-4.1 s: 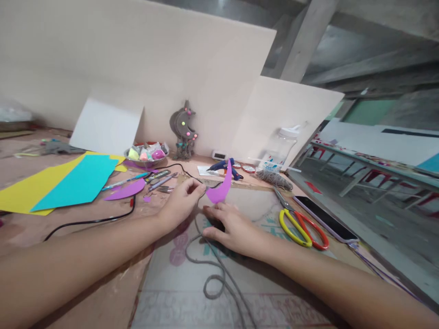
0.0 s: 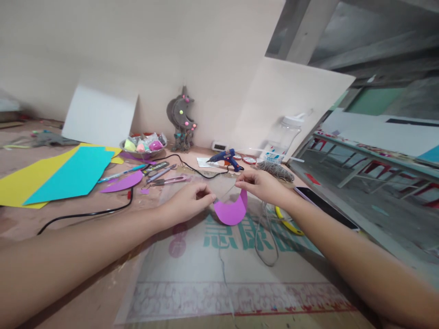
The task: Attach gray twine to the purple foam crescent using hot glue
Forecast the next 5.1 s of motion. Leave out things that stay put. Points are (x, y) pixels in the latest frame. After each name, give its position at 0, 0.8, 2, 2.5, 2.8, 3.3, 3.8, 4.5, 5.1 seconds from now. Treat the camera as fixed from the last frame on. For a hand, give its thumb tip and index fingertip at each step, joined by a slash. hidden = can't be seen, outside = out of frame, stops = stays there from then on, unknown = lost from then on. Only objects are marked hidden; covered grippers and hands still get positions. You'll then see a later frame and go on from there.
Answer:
purple foam crescent: (232, 213) (244, 215) (246, 211) (243, 203) (230, 182) (239, 178) (238, 179) (238, 179) (236, 182)
gray twine strand: (258, 239) (229, 184) (272, 203) (270, 201) (218, 174) (220, 173) (220, 174) (220, 174) (215, 183)
left hand: (215, 196)/(212, 204) (217, 197)/(214, 202) (215, 197)/(211, 204) (213, 191)/(210, 197) (205, 178)/(203, 185) (211, 184)/(213, 173) (212, 184)/(212, 183) (210, 181)/(212, 184) (210, 184)/(213, 189)
right hand: (236, 183)/(239, 187) (236, 183)/(230, 180) (218, 198)/(223, 198) (225, 190)/(225, 189) (236, 181)/(230, 195) (229, 186)/(228, 197) (229, 187)/(228, 200) (229, 187)/(228, 200) (227, 189)/(228, 204)

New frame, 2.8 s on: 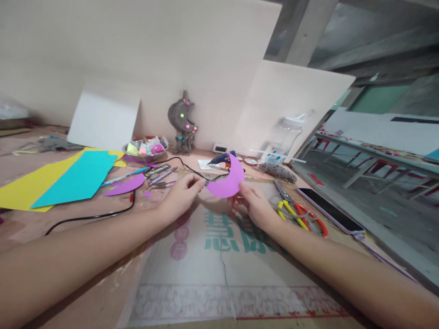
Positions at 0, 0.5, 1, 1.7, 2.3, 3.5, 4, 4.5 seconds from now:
purple foam crescent: (230, 185) (240, 180) (238, 181) (238, 181) (236, 184) (244, 205) (245, 211) (243, 226)
gray twine strand: (218, 176) (221, 175) (220, 176) (220, 176) (216, 185) (269, 203) (269, 204) (240, 189)
left hand: (206, 180)/(204, 188) (211, 187)/(213, 176) (213, 186)/(212, 185) (210, 183)/(213, 186) (211, 186)/(214, 191) (217, 194)/(213, 203) (218, 199)/(214, 208) (220, 206)/(218, 214)
right hand: (237, 184)/(231, 198) (230, 188)/(229, 199) (230, 189)/(229, 202) (229, 189)/(229, 202) (227, 191)/(229, 207) (222, 196)/(217, 195) (219, 199)/(220, 201) (247, 174)/(243, 175)

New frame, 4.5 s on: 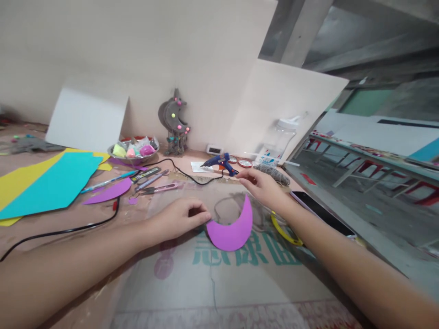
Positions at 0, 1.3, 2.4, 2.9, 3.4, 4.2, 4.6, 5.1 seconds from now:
purple foam crescent: (234, 236) (233, 237) (225, 240) (225, 244) (226, 245) (219, 228) (218, 223) (217, 227)
gray twine strand: (232, 195) (223, 203) (230, 195) stops
small metal thread snips: (155, 190) (194, 164) (227, 210) (223, 215) (221, 216) (227, 244) (227, 236) (225, 235)
left hand: (210, 214)/(208, 222) (211, 214)/(209, 221) (208, 209)/(206, 219) (209, 211)/(208, 220) (209, 213)/(208, 220) (204, 199)/(201, 208) (202, 195)/(196, 205) (203, 194)/(197, 204)
right hand: (240, 179)/(236, 179) (209, 175)/(196, 168) (232, 213)/(224, 205) (230, 215)/(222, 210) (229, 216)/(221, 211) (229, 236)/(222, 221) (223, 235)/(220, 208) (220, 243)/(219, 216)

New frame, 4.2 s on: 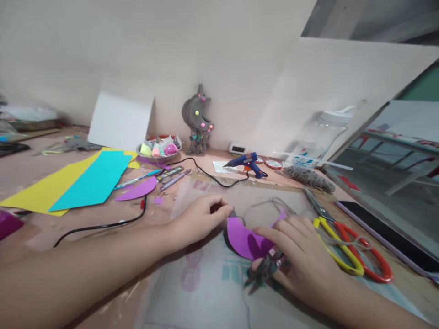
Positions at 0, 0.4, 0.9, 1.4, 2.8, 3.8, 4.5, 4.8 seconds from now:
purple foam crescent: (251, 244) (250, 238) (249, 243) (249, 240) (259, 270) (258, 273) (259, 271) (259, 268)
small metal thread snips: (265, 269) (263, 257) (261, 256) (261, 255) (249, 238) stops
left hand: (232, 208)/(229, 218) (230, 203)/(223, 214) (231, 203)/(225, 213) (234, 204)/(229, 215) (240, 228)/(231, 240) (239, 229)/(230, 241) (239, 227)/(229, 238) (239, 226)/(226, 237)
right hand: (262, 254)/(255, 236) (255, 251)/(250, 220) (252, 263)/(250, 229) (254, 252)/(251, 230) (257, 240)/(247, 226) stops

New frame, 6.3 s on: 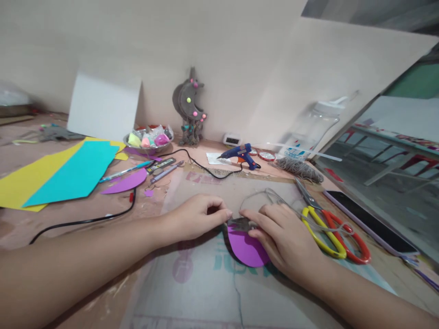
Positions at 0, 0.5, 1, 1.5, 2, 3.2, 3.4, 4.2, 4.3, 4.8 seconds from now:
purple foam crescent: (250, 250) (245, 226) (245, 223) (246, 222) (248, 233) (249, 251) stops
small metal thread snips: (241, 224) (253, 239) (251, 239) (251, 238) (252, 233) (240, 226) stops
left hand: (232, 211)/(223, 223) (229, 198)/(221, 211) (232, 205)/(227, 212) (230, 201)/(225, 212) (229, 208)/(224, 217) (231, 218)/(223, 226) stops
right hand: (250, 231)/(242, 214) (243, 244)/(244, 218) (245, 241)/(245, 216) (244, 243)/(245, 216) (248, 249)/(241, 212) (249, 230)/(239, 217) stops

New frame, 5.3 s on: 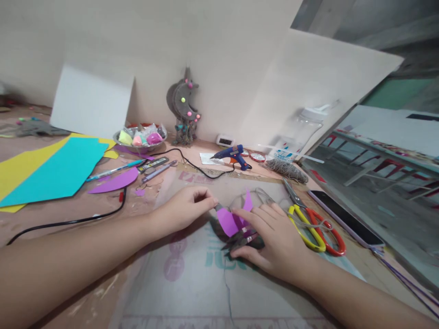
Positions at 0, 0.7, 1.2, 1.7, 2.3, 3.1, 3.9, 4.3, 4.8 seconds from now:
purple foam crescent: (234, 223) (235, 221) (235, 222) (235, 221) (240, 229) (241, 249) stops
small metal thread snips: (241, 239) (240, 234) (240, 236) (240, 236) (248, 250) (234, 226) stops
left hand: (220, 201)/(211, 212) (222, 205)/(213, 215) (221, 203)/(214, 214) (222, 205)/(214, 215) (221, 207)/(213, 218) (224, 220)/(217, 230) (225, 221)/(216, 231) stops
right hand: (233, 250)/(234, 216) (236, 235)/(235, 212) (237, 235)/(235, 213) (237, 234)/(233, 213) (237, 266)/(233, 214) (239, 230)/(234, 219) (237, 232)/(233, 222) stops

